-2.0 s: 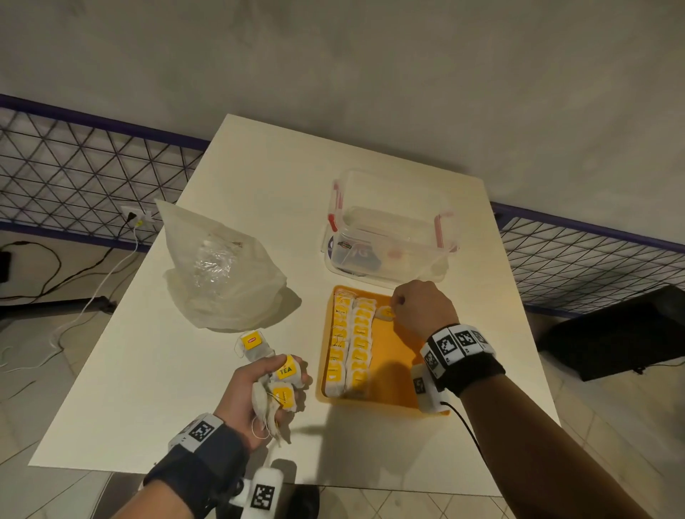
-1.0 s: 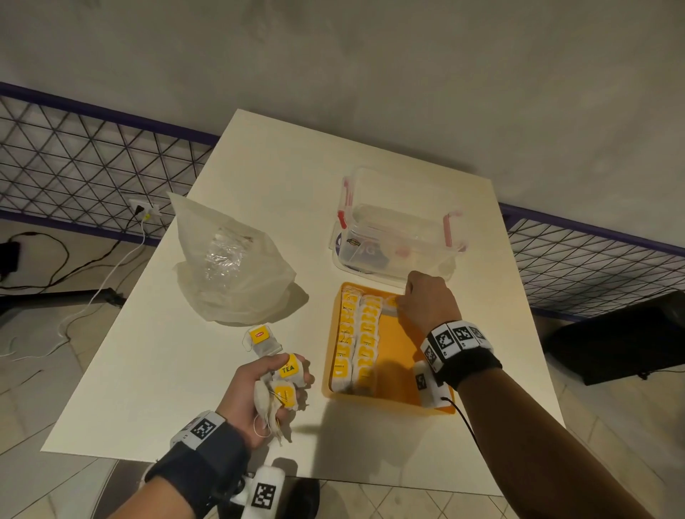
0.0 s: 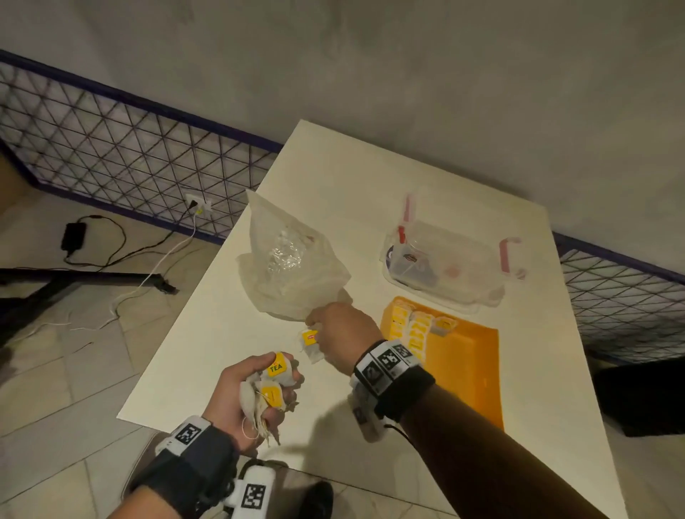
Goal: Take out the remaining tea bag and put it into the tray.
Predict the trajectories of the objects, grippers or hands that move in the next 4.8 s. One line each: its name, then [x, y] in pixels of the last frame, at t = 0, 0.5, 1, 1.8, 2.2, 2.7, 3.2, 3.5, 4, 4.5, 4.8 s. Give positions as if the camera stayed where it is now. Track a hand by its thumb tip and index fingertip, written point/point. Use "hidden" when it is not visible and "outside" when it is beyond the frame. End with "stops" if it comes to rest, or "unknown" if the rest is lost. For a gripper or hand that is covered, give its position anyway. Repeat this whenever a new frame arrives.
bunch of tea bags: [267, 392] [256, 391] [272, 385] [306, 393] [311, 392] [308, 393] [309, 392] [308, 393] [305, 395] [315, 395] [311, 394]
tea bag with yellow tag: [311, 342] [308, 348] [344, 320] [423, 311] [448, 319] [449, 359] [441, 337] [439, 333] [442, 333] stops
tea bag with yellow tag: [278, 368] [268, 366] [282, 362] [322, 371] [328, 372] [325, 371] [326, 372] [325, 372] [322, 374] [334, 368] [336, 371]
left hand: [281, 357]/[296, 362] [271, 354]/[287, 358] [287, 353]/[299, 358] [326, 362]/[334, 368] [329, 364]/[337, 369] [326, 362]/[336, 369] [322, 360]/[337, 368] [323, 360]/[337, 370] [319, 363]/[334, 371] [328, 347]/[347, 369] [325, 346]/[345, 366]
right hand: [323, 336]/[307, 325] [319, 337]/[311, 327] [364, 306]/[351, 306] [441, 298]/[428, 295] [474, 308]/[467, 314] [465, 348]/[464, 357] [460, 325]/[452, 334] [460, 324]/[453, 332] [467, 325]/[466, 326] [337, 364]/[331, 348] [342, 358]/[337, 359]

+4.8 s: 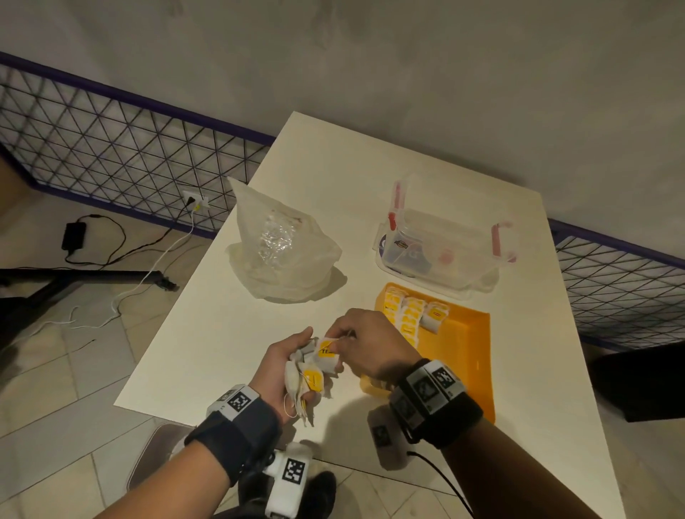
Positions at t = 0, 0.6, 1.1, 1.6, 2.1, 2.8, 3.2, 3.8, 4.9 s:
bunch of tea bags: [303, 378] [310, 370] [310, 366] [309, 364] [307, 367] [313, 370] [310, 360] [312, 350] [311, 355]
tea bag with yellow tag: [326, 354] [384, 313] [434, 309] [438, 343] [433, 323] stops
tea bag with yellow tag: [312, 380] [318, 374] [318, 371] [316, 369] [315, 371] [321, 379] [322, 361] [328, 344] [330, 330]
left hand: [317, 331]/[337, 351] [325, 331]/[341, 347] [327, 328]/[341, 345] [327, 327]/[341, 345] [325, 329]/[339, 345] [314, 321]/[351, 346] [312, 315]/[339, 332] [318, 311]/[341, 323] [326, 321]/[342, 322]
right hand: [333, 343]/[328, 344] [398, 308]/[393, 310] [450, 308]/[440, 310] [459, 338]/[451, 343] [454, 317]/[446, 325] [342, 336]/[343, 327] [327, 369]/[335, 351] [342, 338]/[344, 340] [339, 317]/[337, 314]

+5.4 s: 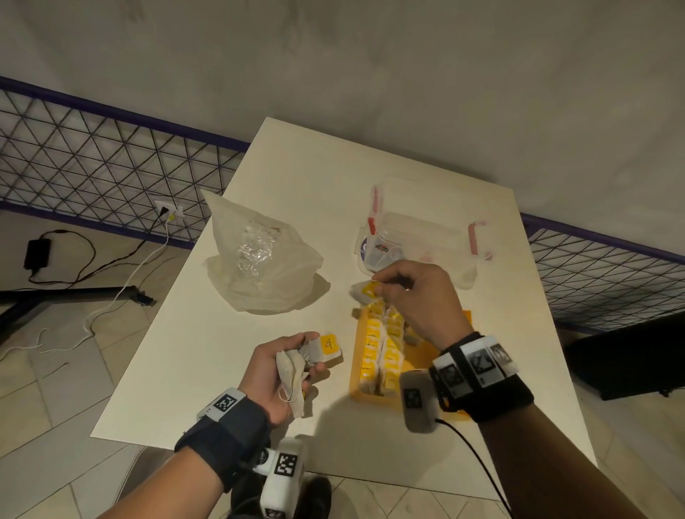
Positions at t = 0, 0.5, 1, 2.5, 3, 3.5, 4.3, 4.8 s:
bunch of tea bags: [300, 369] [298, 369] [298, 369] [308, 373] [308, 371] [299, 365] [294, 354] [293, 353]
tea bag with yellow tag: [365, 291] [420, 314] [419, 351] hidden hidden hidden hidden hidden
left hand: [309, 337]/[322, 338] [307, 340]/[321, 342] [306, 341]/[321, 340] [322, 337]/[342, 349] [324, 336]/[343, 348] [309, 332]/[331, 338] [313, 346]/[313, 327] [309, 333]/[308, 320]
right hand: [376, 286]/[373, 280] [437, 307]/[429, 308] [438, 342]/[426, 348] [323, 344]/[318, 339] [323, 345]/[314, 339] [342, 304]/[336, 307] [354, 302]/[351, 299] [319, 330]/[326, 329]

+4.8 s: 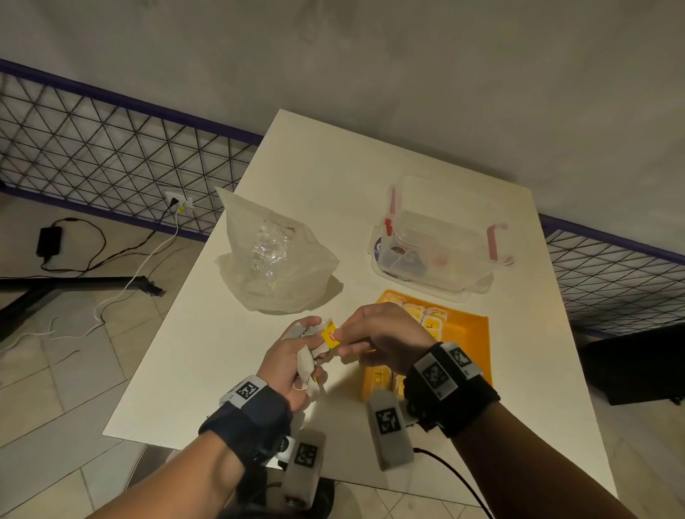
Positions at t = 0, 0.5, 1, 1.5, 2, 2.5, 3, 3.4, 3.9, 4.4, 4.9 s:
bunch of tea bags: [306, 356] [302, 358] [305, 357] [309, 364] [307, 367] [309, 365] [310, 367] [312, 370] [314, 371] [307, 379] [298, 381]
tea bag with yellow tag: [323, 338] [317, 340] [358, 321] [443, 357] [431, 351] [432, 352] stops
tea bag with yellow tag: hidden hidden [325, 340] [336, 350] [335, 352] [338, 350] [337, 351] [342, 348] [341, 351] [351, 341] [430, 332]
left hand: [322, 337]/[321, 323] [314, 328]/[319, 322] [314, 329]/[318, 330] [314, 335]/[321, 340] [313, 337]/[320, 341] [315, 335]/[323, 340] [316, 334]/[324, 339] [324, 335]/[335, 332] [331, 346]/[331, 335] [329, 348]/[331, 332] [317, 353]/[321, 339]
right hand: [334, 336]/[341, 335] [317, 345]/[315, 350] [372, 323]/[374, 319] [454, 347]/[446, 346] [439, 346]/[433, 339] [437, 345]/[443, 334] [447, 343]/[450, 345] [352, 343]/[351, 328] [348, 344]/[355, 335] [356, 323]/[355, 324] [425, 323]/[432, 323]

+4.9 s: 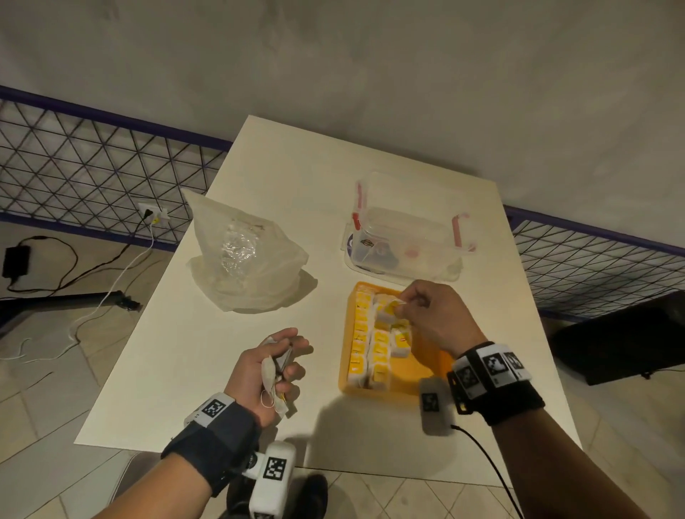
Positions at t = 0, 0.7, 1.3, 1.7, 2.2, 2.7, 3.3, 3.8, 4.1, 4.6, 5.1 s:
bunch of tea bags: [274, 375] [277, 374] [284, 371] [282, 369] [275, 351] [277, 363] [285, 366] [271, 372] stops
tea bag with yellow tag: [392, 311] [404, 351] [403, 343] [399, 343] [399, 343] [399, 343] hidden hidden hidden hidden hidden
tea bag with yellow tag: hidden hidden hidden hidden [291, 362] [309, 350] [311, 345] [323, 316] [332, 322] [404, 327] [401, 357]
left hand: [292, 346]/[296, 333] [294, 347]/[297, 335] [301, 343]/[304, 332] [296, 337]/[304, 331] [284, 321]/[295, 317] [294, 333]/[302, 334] [311, 341]/[311, 343] [291, 347]/[295, 344] [292, 350]/[298, 346] [293, 351]/[300, 347] [296, 349]/[303, 346]
right hand: [394, 309]/[400, 308] [405, 352]/[406, 348] [411, 350]/[417, 344] [415, 332]/[423, 333] [290, 381]/[303, 364] [321, 344]/[324, 337] [325, 337]/[315, 339] [341, 313]/[344, 309] [345, 317]/[350, 314] [417, 314]/[416, 318] [414, 350]/[410, 353]

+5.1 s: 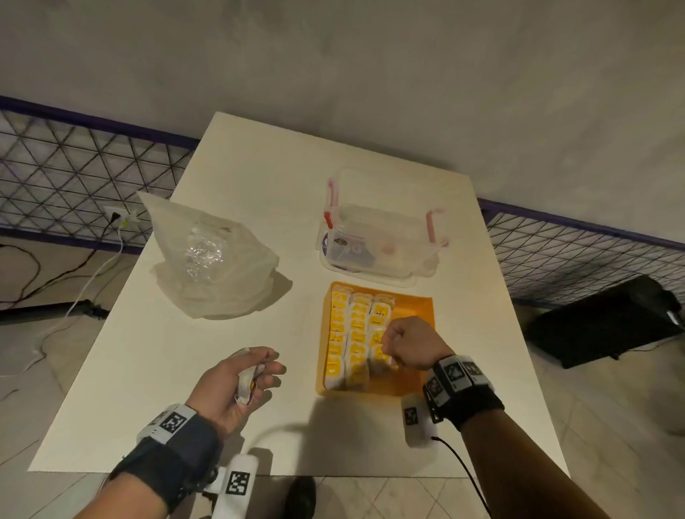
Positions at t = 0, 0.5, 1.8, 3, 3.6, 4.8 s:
bunch of tea bags: [247, 381] [247, 380] [252, 361] [248, 360] [261, 354] [251, 373]
tea bag with yellow tag: hidden hidden [251, 366] [251, 362] [277, 335] [392, 323]
left hand: [269, 354]/[278, 351] [270, 353]/[279, 350] [260, 330]/[282, 338] [257, 329]/[269, 337] [272, 348]/[285, 324] [262, 355]/[274, 348]
right hand: [391, 349]/[387, 352] [389, 340]/[385, 333] [351, 308]/[341, 289] [265, 362]/[262, 370] [286, 321]/[288, 322] [402, 310]/[396, 312]

